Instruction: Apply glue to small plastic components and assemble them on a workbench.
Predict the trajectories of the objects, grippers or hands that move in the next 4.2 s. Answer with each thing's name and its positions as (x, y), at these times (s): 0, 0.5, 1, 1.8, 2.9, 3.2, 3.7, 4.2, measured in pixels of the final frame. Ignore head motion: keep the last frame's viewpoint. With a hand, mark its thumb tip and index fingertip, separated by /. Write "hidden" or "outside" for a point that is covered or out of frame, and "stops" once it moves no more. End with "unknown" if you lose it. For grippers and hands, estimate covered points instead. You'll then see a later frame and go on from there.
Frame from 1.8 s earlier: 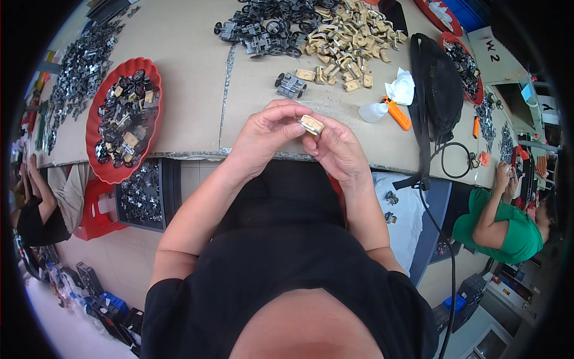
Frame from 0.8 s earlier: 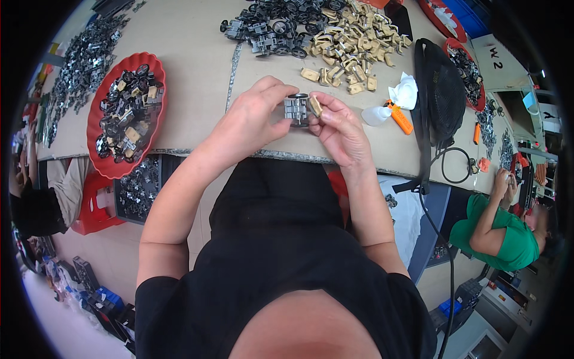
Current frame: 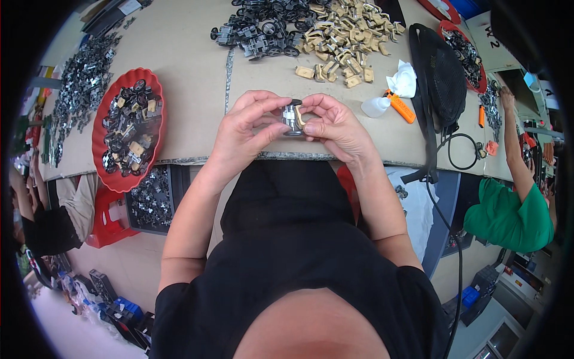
tan plastic seat piece: (299, 117) (295, 118) (292, 121) (285, 122) (285, 129) (285, 129) (285, 130) (290, 115)
gray wheeled toy chassis: (291, 118) (288, 119) (286, 122) (280, 123) (283, 133) (284, 133) (284, 134) (291, 110)
left hand: (284, 128)/(290, 101) (282, 128)/(287, 104) (280, 131)/(287, 108) (277, 131)/(280, 110) (276, 138)/(276, 127) (277, 139)/(277, 129) (276, 140)/(277, 127) (277, 132)/(286, 112)
right hand: (307, 126)/(303, 104) (307, 124)/(299, 104) (301, 127)/(295, 109) (290, 135)/(284, 117) (292, 144)/(290, 129) (292, 144)/(290, 128) (292, 145)/(289, 127) (293, 121)/(287, 109)

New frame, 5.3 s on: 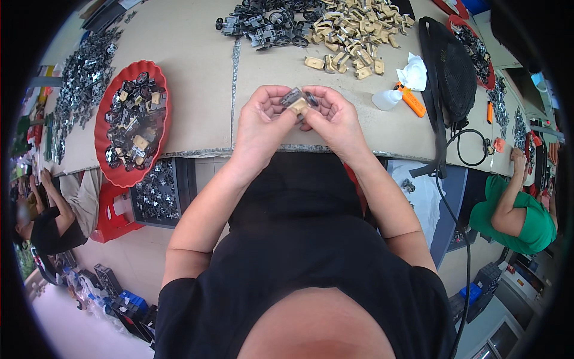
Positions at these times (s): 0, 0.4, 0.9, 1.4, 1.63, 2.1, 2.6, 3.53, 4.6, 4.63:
tan plastic seat piece: (299, 108) (299, 110) (297, 114) (292, 101) (287, 100) (119, 116) hidden hidden hidden hidden
gray wheeled toy chassis: (295, 100) (295, 103) (295, 107) (301, 104) (292, 103) (115, 120) hidden hidden hidden hidden
tan plastic seat piece: (314, 63) (314, 63) (314, 63) (314, 63) (314, 63) (314, 63) (316, 64) (304, 91) hidden hidden
white glue bottle with yellow tip: (387, 99) (387, 99) (387, 99) (387, 99) (387, 99) (387, 99) (387, 99) (374, 88) (354, 100) (354, 100)
left hand: (293, 109)/(291, 92) (292, 111)/(288, 96) (294, 115)/(290, 100) (283, 99)/(294, 94) (274, 101)/(293, 94) (118, 116)/(107, 110) (310, 73)/(316, 56) (293, 83)/(302, 83) unknown
right hand: (302, 111)/(300, 96) (303, 113)/(297, 98) (302, 115)/(298, 100) (319, 96)/(309, 93) (326, 93)/(312, 90) (318, 100)/(309, 95) (376, 117)/(387, 109) (385, 89)/(377, 78) (351, 100)/(355, 90) (350, 100)/(355, 90)

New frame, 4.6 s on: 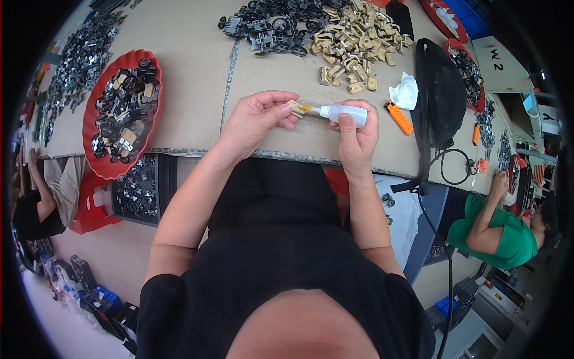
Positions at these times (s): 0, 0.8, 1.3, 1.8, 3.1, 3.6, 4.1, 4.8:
tan plastic seat piece: hidden (296, 109) (295, 107) (294, 106) (294, 106) (308, 111) (322, 115) (328, 117)
white glue bottle with yellow tip: (344, 114) (342, 117) (342, 119) (341, 120) (378, 105) (381, 108) stops
right hand: (341, 114)/(347, 104) (334, 118)/(343, 108) (331, 120)/(344, 111) (332, 120)/(346, 111) (365, 106)/(381, 97) (372, 111)/(391, 102) (334, 120)/(310, 108) (341, 121)/(323, 108)

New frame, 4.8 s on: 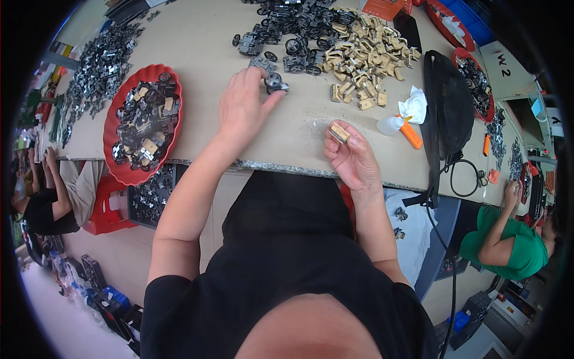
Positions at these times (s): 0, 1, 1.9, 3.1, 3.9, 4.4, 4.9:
tan plastic seat piece: (339, 134) (336, 137) (314, 131) (309, 133) (304, 139) stops
gray wheeled toy chassis: (274, 83) (266, 99) (306, 132) (301, 133) (298, 134) (283, 133) (282, 136)
left hand: (279, 95)/(264, 77) (266, 96)/(261, 77) (301, 139)/(309, 114) (297, 143)/(299, 121) (296, 146)/(296, 124) (281, 141)/(279, 123) (280, 146)/(279, 125)
right hand: (352, 137)/(335, 125) (343, 146)/(333, 127) (318, 143)/(319, 119) (316, 145)/(313, 122) (313, 143)/(309, 125) (313, 149)/(306, 127) (313, 153)/(303, 132)

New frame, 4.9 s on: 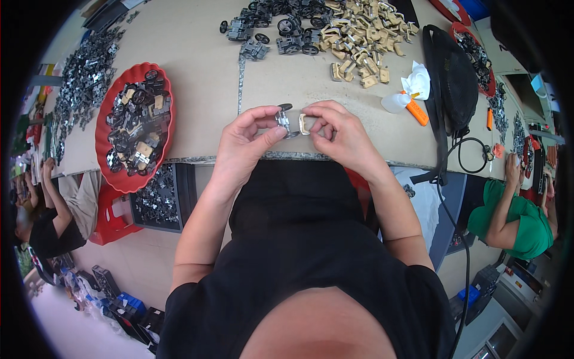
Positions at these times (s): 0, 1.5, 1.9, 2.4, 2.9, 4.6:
gray wheeled toy chassis: (284, 121) (299, 124) stops
left hand: (283, 132)/(280, 110) (296, 131)/(296, 112) (300, 132)/(298, 112) stops

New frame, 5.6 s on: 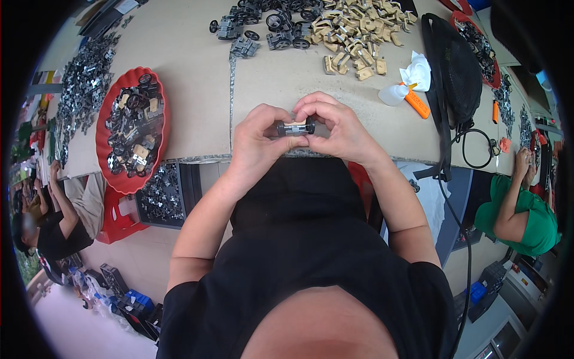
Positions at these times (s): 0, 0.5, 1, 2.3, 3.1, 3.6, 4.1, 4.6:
tan plastic seat piece: (297, 123) (296, 128) (299, 129) (295, 117) (296, 117) (290, 108) (294, 112) (295, 113)
gray wheeled toy chassis: (295, 129) (295, 133) (297, 135) (293, 110) (293, 110) (285, 101) (289, 107) (290, 107)
left hand: (304, 140)/(290, 120) (290, 141)/(289, 126) (289, 143)/(293, 127) (292, 124)/(291, 101) (295, 123)/(290, 102) (290, 115)/(282, 97) (290, 119)/(288, 102) (290, 116)/(291, 101)
right hand: (307, 138)/(300, 121) (306, 142)/(299, 127) (307, 141)/(302, 127) (301, 122)/(295, 98) (300, 121)/(296, 99) (296, 115)/(296, 93) (297, 121)/(293, 97) (296, 119)/(294, 97)

